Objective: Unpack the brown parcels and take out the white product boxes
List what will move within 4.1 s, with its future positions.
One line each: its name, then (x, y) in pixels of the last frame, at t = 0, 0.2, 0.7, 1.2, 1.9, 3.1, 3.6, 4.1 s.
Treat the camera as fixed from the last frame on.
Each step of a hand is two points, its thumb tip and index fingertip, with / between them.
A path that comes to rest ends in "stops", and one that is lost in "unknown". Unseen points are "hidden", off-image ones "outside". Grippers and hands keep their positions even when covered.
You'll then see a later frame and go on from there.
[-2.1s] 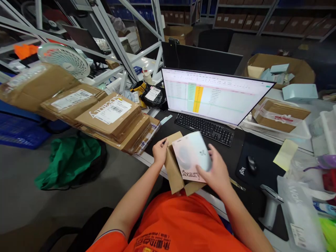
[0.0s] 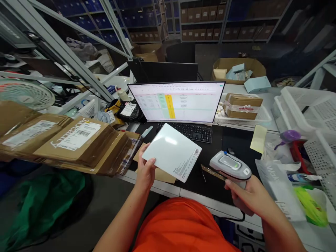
white product box: (172, 152) (172, 155) (161, 162) (157, 163) (154, 162) (146, 162) stops
grey barcode scanner: (233, 174) (246, 169) (253, 181) (259, 191) stops
left hand: (155, 157)/(149, 146) (153, 160)/(148, 148) (140, 162)/(142, 159) (138, 164)/(140, 158) (137, 165)/(139, 157) (132, 165)/(132, 158) stops
right hand: (225, 179)/(226, 185) (240, 174)/(243, 176) unknown

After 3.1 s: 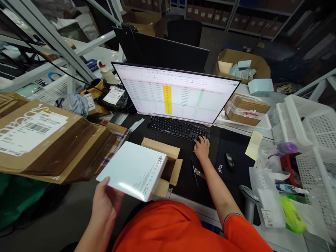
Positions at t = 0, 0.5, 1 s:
right hand: (196, 144)/(194, 139) (190, 132)/(191, 126) (224, 160)/(230, 155)

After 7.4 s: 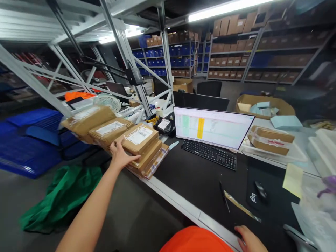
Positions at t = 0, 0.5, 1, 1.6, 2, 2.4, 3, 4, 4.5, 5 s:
grey barcode scanner: (300, 240) (300, 240) (280, 224) (251, 206) (272, 222) (293, 237) stops
thin black knife: (225, 196) (225, 196) (225, 196) (225, 196) (225, 196) (225, 196) (225, 196) (223, 187) (185, 173) (206, 185)
brown cardboard parcel with shipping label: (139, 139) (173, 156) (196, 186) (196, 184) (193, 179) (191, 177) (194, 183) (192, 180) (190, 183) (192, 182)
left hand: (140, 156)/(123, 139) (173, 181)/(160, 162) (193, 210)/(188, 192) (192, 208)/(190, 191) (180, 197)/(186, 198) (191, 191)/(189, 172) (185, 188)/(200, 177) (188, 190)/(191, 181) (189, 190)/(189, 185) (189, 192)/(188, 187)
right hand: (241, 239)/(234, 229) (269, 206)/(278, 199) (266, 219)/(266, 221) (247, 209)/(248, 209) unknown

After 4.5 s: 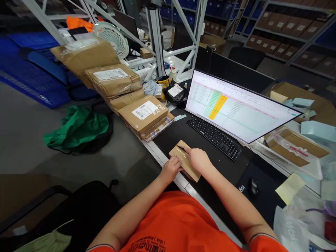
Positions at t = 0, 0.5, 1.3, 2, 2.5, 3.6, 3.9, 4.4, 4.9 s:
thin black knife: (183, 150) (201, 168) (208, 156) (209, 155) (212, 157) (239, 174) (212, 187) (195, 177) (221, 180)
brown cardboard parcel with shipping label: (185, 160) (188, 160) (187, 160) (184, 162) (186, 166) (192, 156) (191, 151) (195, 152) (190, 152)
white product box: hidden hidden hidden (185, 160) (185, 160) (189, 151) (188, 150) (192, 150) (188, 151)
left hand: (182, 166)/(184, 161) (182, 167)/(182, 162) (180, 165)/(186, 162) (174, 184)/(181, 175) (189, 159)/(194, 153) (188, 146)/(187, 138) (186, 148)/(180, 134) (189, 148)/(185, 134) (178, 147)/(177, 140)
right hand: (187, 154)/(184, 148) (210, 174)/(203, 168) (198, 160)/(203, 157) (199, 159)/(204, 155) (206, 158)/(206, 155) (235, 174)/(234, 170) (211, 187)/(209, 179) (200, 182)/(200, 174) (222, 186)/(223, 182)

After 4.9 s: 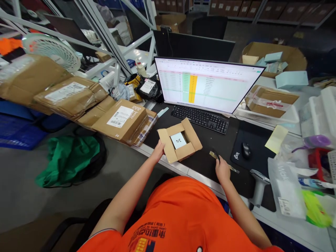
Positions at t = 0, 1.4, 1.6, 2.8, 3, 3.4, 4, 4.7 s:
grey barcode scanner: (259, 185) (259, 185) (259, 185) (243, 166) (259, 166) (260, 165) (262, 164) hidden
thin black knife: (216, 155) hidden (220, 161) (220, 161) (220, 161) (220, 161) (220, 161) hidden
brown cardboard parcel with shipping label: (180, 141) (173, 146) (172, 127) (172, 127) (172, 127) (172, 127) (181, 132) (179, 145)
white product box: (178, 141) (185, 130) (189, 144) (196, 137) (198, 138) (220, 162) outside hidden
left hand: (166, 141)/(165, 134) (163, 129)/(163, 127) (164, 137)/(168, 131) (194, 138)/(184, 128) (195, 138)/(185, 129) (213, 153)/(208, 139) (187, 149)/(186, 144) (183, 157)/(183, 162)
right hand: (218, 160)/(219, 156) (191, 145)/(207, 126) (190, 170)/(192, 169) (238, 173)/(237, 172) (251, 169)/(252, 170) (252, 170)/(251, 163) outside (200, 165)/(206, 139)

